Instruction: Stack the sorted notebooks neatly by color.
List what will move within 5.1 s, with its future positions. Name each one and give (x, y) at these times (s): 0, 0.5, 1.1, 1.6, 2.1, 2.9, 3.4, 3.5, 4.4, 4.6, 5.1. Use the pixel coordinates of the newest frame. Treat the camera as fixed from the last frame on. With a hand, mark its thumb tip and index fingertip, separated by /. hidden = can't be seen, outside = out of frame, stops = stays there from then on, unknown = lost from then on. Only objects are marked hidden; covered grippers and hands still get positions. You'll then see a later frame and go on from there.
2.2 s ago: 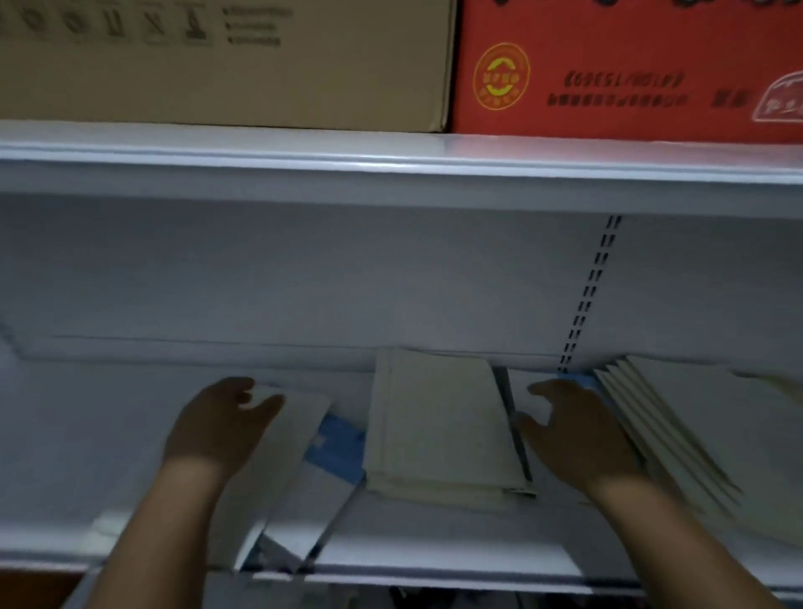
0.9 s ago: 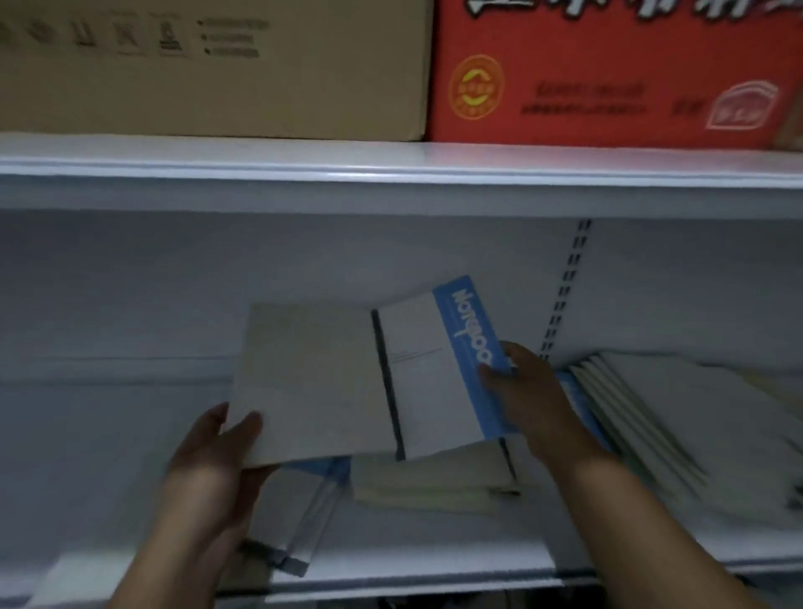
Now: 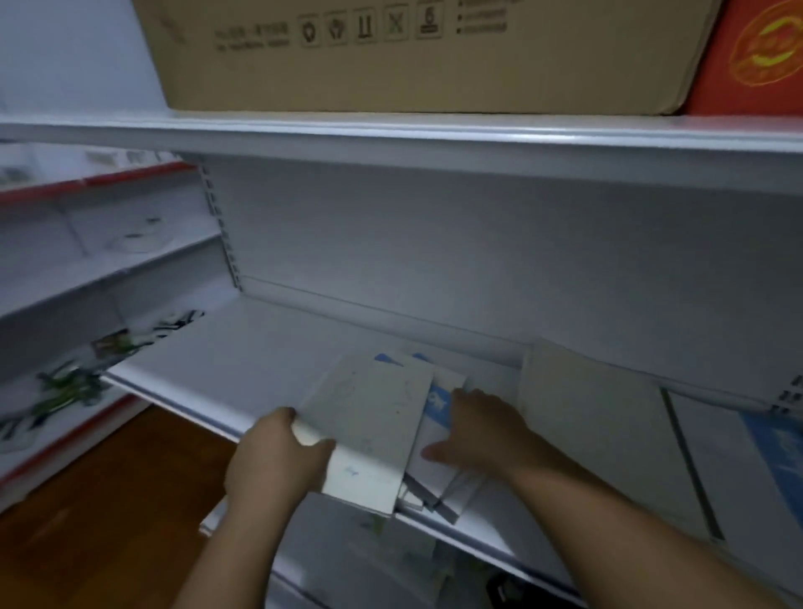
cream notebook: (366, 429) (452, 368) (605, 423) (605, 423) (605, 423) hidden hidden hidden hidden hidden hidden
blue and white notebook: (430, 433) (548, 369) (749, 481) (749, 481) (749, 481) hidden hidden hidden hidden hidden hidden
cream notebook: hidden (388, 475) (388, 475) (335, 445) (371, 354) (596, 422) (596, 422) (596, 422) hidden hidden hidden
blue and white notebook: hidden (446, 480) (446, 480) (439, 431) (472, 379) (762, 483) (762, 483) (762, 483) hidden hidden hidden
cream notebook: hidden hidden hidden hidden (366, 461) (392, 426) (358, 452) (358, 456) (585, 417) (588, 415) (592, 418)
blue and white notebook: hidden hidden hidden hidden (499, 475) (499, 475) (444, 448) (441, 452) outside outside outside
left hand: (329, 433)/(296, 413) (396, 387)/(403, 384) (435, 386)/(403, 369) (293, 452)/(279, 447) (318, 380)/(313, 366) (377, 428)/(336, 398) (319, 482)/(292, 473) (327, 472)/(306, 463) (547, 412)/(519, 397) (544, 412)/(531, 412) (550, 411)/(524, 404)
right hand: (418, 455)/(452, 407) (573, 376)/(582, 371) (741, 452)/(766, 430) (426, 453)/(453, 403) (493, 353)/(495, 340) (573, 401)/(570, 365) (431, 465)/(451, 420) (418, 457)/(444, 417) outside outside outside

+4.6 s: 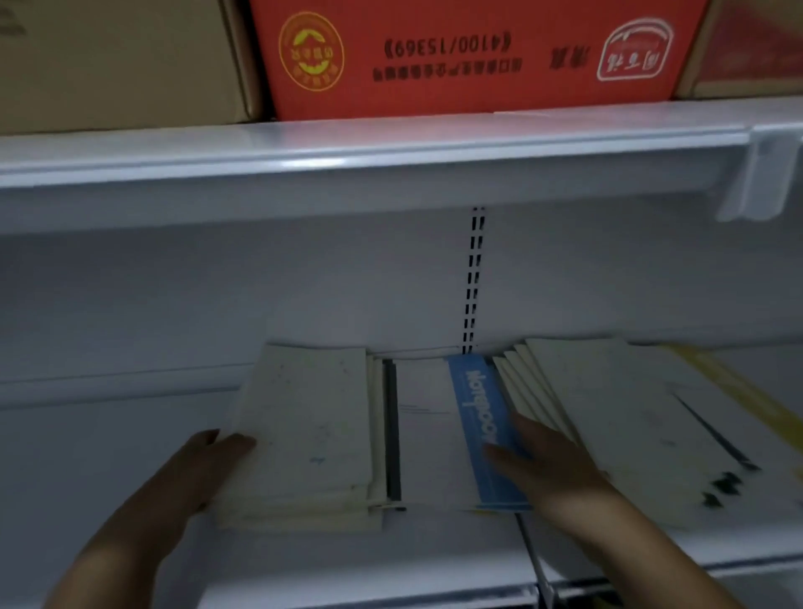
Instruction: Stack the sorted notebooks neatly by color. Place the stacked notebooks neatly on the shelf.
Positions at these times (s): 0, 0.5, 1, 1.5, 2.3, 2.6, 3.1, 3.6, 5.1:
stack of cream notebooks: (305, 439) (305, 439) (305, 439) (305, 439) (305, 439) (305, 439) (305, 439) (305, 439) (304, 402)
stack of blue and white notebooks: (452, 438) (452, 438) (458, 431) (456, 426) (702, 428) outside outside outside hidden
left hand: (253, 438)/(252, 439) (264, 432)/(255, 431) (272, 430)/(263, 427) (316, 424)/(317, 381) (677, 428)/(671, 429) outside outside (581, 354)/(601, 355) (264, 466)/(254, 365)
right hand: (477, 440)/(496, 406) (512, 500)/(506, 503) (457, 483)/(449, 481) (447, 453)/(453, 440) (759, 469)/(750, 442) outside outside (585, 361)/(564, 367) (334, 399)/(377, 341)

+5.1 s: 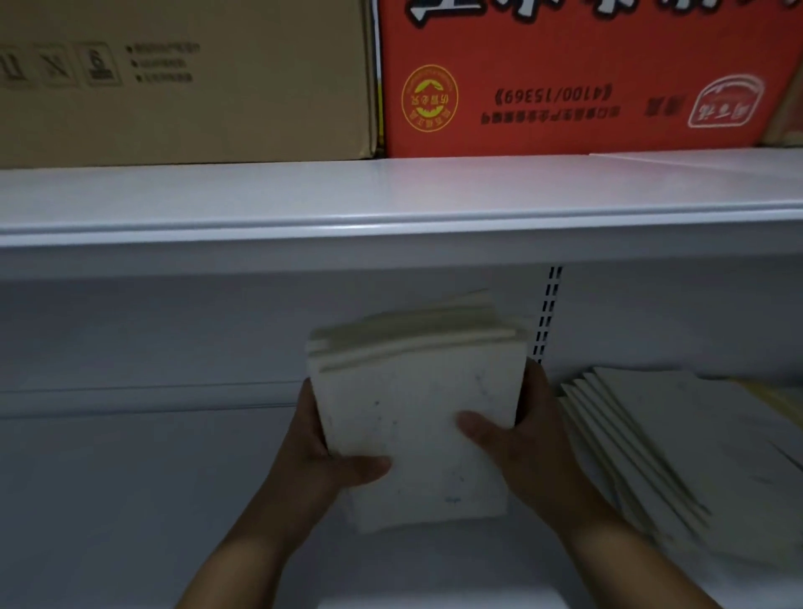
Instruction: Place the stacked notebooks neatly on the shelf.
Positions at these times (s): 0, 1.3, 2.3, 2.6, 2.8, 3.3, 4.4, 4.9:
stack of cream notebooks: (420, 421) (432, 442) (427, 414) (444, 432) (443, 425) (453, 453) (449, 445) (444, 442)
left hand: (388, 481)/(361, 382) (414, 504)/(372, 427) (411, 498)/(404, 427) (412, 507)/(395, 426) (411, 505)/(398, 418) (419, 472)/(428, 472) (396, 535)/(386, 524) (391, 529)/(378, 534)
right hand: (452, 418)/(486, 364) (476, 443)/(478, 420) (478, 427)/(482, 377) (480, 446)/(482, 410) (475, 443)/(482, 414) (479, 422)/(480, 461) (497, 549)/(479, 460) (491, 531)/(477, 449)

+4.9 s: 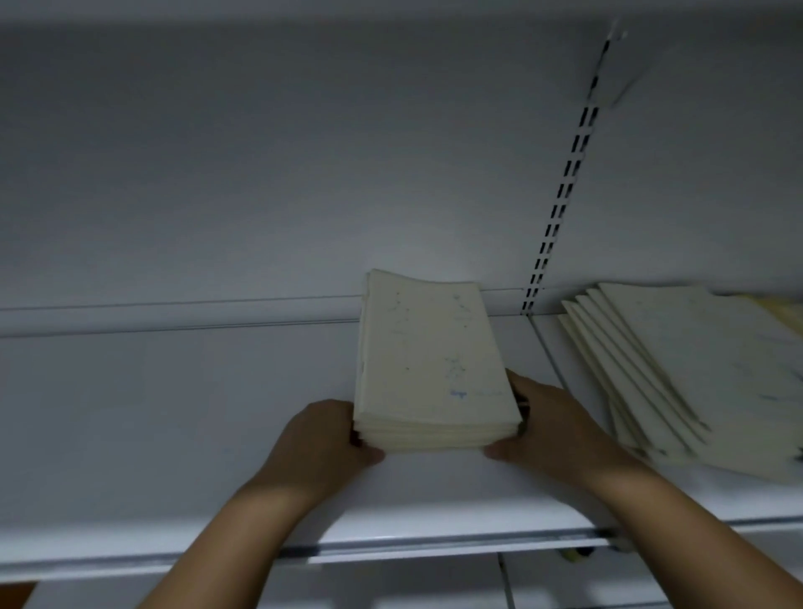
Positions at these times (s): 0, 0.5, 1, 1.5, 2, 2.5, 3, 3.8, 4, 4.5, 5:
stack of cream notebooks: (684, 374) (684, 374) (684, 374) (684, 374) (684, 374) (696, 377) (746, 345) (737, 379) (729, 369) (713, 357) (601, 358)
left hand: (375, 446)/(361, 452) (391, 335)/(403, 351) (376, 317)/(401, 331) (372, 306)/(407, 327) (632, 389)/(594, 346) (675, 330)/(643, 343) (747, 371)/(678, 305) (700, 459)/(664, 343) (666, 441)/(647, 350) (720, 438)/(662, 337) (386, 305)/(356, 284)
right hand: (479, 447)/(468, 368) (479, 353)/(464, 339) (485, 330)/(468, 317) (476, 319)/(461, 316) (785, 347)/(773, 338) (780, 392)/(775, 353) outside/(786, 346) (755, 358)/(802, 336) (746, 345)/(795, 319) (735, 388)/(720, 329) (627, 335)/(615, 354)

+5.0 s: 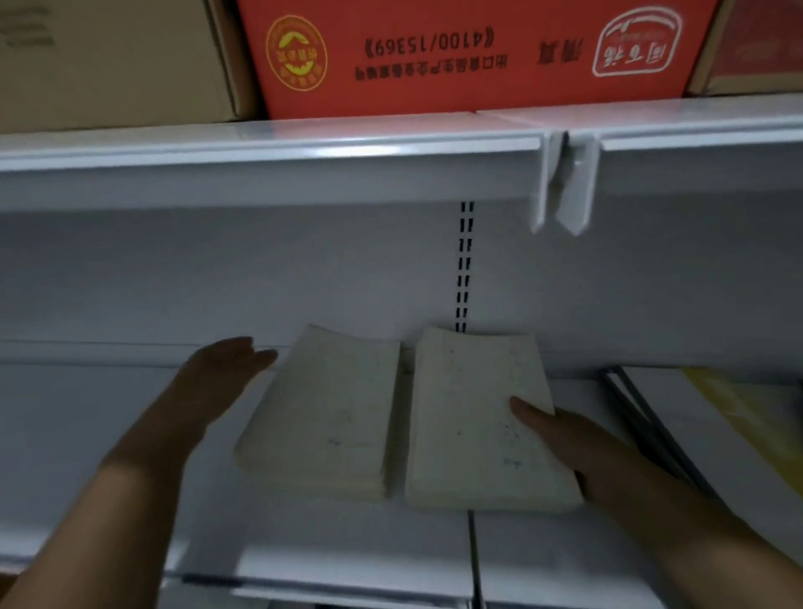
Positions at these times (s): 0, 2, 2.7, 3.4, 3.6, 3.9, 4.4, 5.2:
stack of cream notebooks: (483, 421) (425, 415) stops
stack of yellow and white notebooks: (715, 433) (702, 456) (728, 441) (643, 419) (639, 417) (621, 452) (579, 437) (550, 433)
left hand: (276, 356)/(265, 337) (642, 468)/(590, 419) (736, 436)/(716, 401) (684, 457)/(631, 404) (663, 432)/(620, 406) (677, 496)/(651, 408) (596, 496)/(597, 442) outside/(784, 419)
right hand: (507, 400)/(505, 419) (739, 439)/(745, 416) (793, 433)/(789, 386) (700, 456)/(707, 392) (694, 439)/(700, 392) (646, 443)/(632, 426) (637, 455)/(637, 423) outside

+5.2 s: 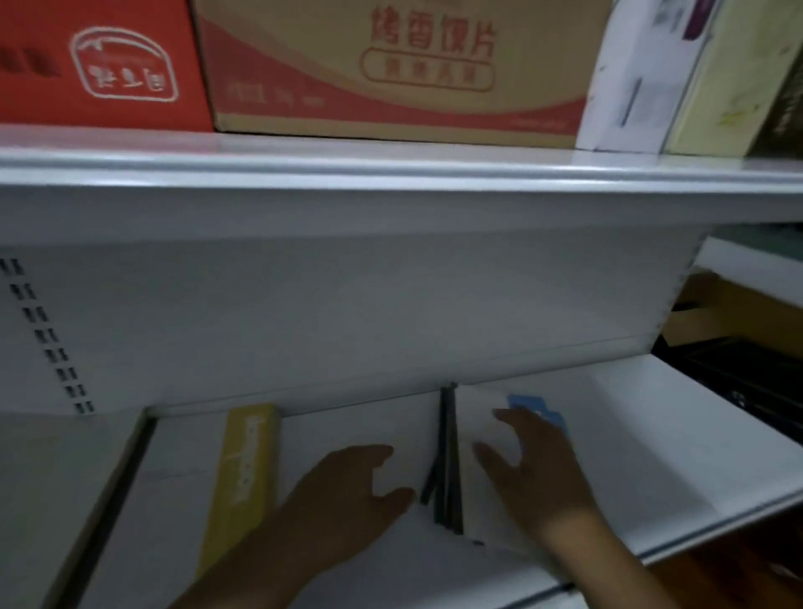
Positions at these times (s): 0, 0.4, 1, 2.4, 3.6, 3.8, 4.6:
stack of blue and white notebooks: (502, 465) (516, 469) (473, 400) (356, 458) (302, 474) (287, 474) (274, 474)
left hand: (417, 486)/(391, 433) (509, 445)/(475, 442) (445, 442)/(425, 409) (381, 533)/(374, 440) (249, 533)/(253, 520) (233, 554)/(224, 484) (206, 545)/(220, 490)
right hand: (471, 441)/(490, 405) (549, 502)/(552, 455) (496, 421)/(508, 385) (365, 440)/(365, 441) (352, 431)/(360, 420) (297, 466)/(282, 463) (293, 447)/(308, 447)

